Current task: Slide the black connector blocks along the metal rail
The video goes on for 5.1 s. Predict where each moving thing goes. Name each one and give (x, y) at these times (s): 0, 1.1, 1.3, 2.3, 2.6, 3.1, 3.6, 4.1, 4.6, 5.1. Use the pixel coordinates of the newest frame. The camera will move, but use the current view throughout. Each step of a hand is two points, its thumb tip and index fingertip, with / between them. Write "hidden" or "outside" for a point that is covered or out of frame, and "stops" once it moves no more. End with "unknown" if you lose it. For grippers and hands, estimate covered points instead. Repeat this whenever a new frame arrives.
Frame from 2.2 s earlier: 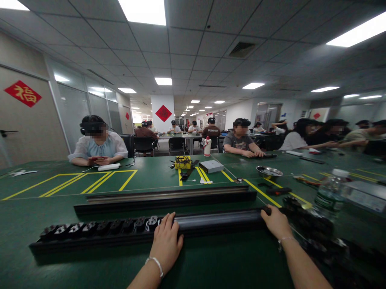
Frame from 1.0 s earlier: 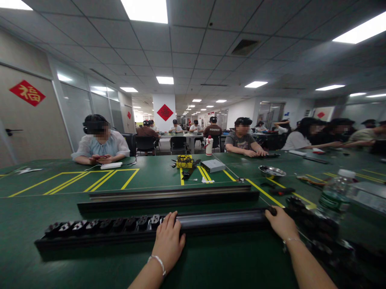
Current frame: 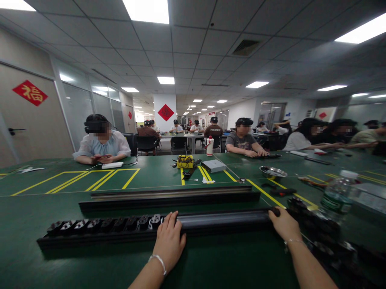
black connector block: (276, 212) (277, 211) (277, 211) (279, 211) (279, 211) (280, 211) (280, 212) (281, 212) (281, 212) (284, 212)
right hand: (271, 210)/(274, 209) (272, 210)/(275, 208) (273, 209)/(275, 209) (274, 210)/(277, 208) (274, 209)/(277, 208) (274, 209)/(278, 208) (275, 209)/(279, 208) (275, 209)/(279, 207) (277, 209)/(280, 208) (278, 210)/(282, 209)

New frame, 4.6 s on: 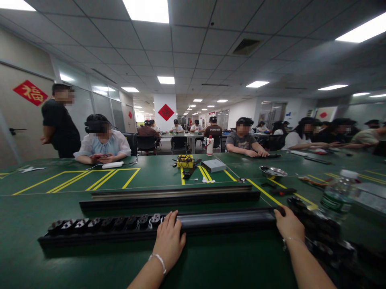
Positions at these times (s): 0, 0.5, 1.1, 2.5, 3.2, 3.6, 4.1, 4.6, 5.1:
black connector block: (281, 211) (284, 212) (289, 213) (289, 213) hidden hidden hidden hidden hidden
left hand: (180, 233)/(182, 227) (181, 233)/(182, 227) (180, 234)/(182, 228) (180, 235)/(183, 227) (181, 231)/(182, 225) (181, 229)/(183, 223) (180, 230)/(183, 221) (169, 219)/(168, 210) (169, 219)/(167, 212)
right hand: (277, 209)/(280, 207) (278, 210)/(282, 208) (283, 211)/(287, 211) (289, 215)/(292, 216) unknown

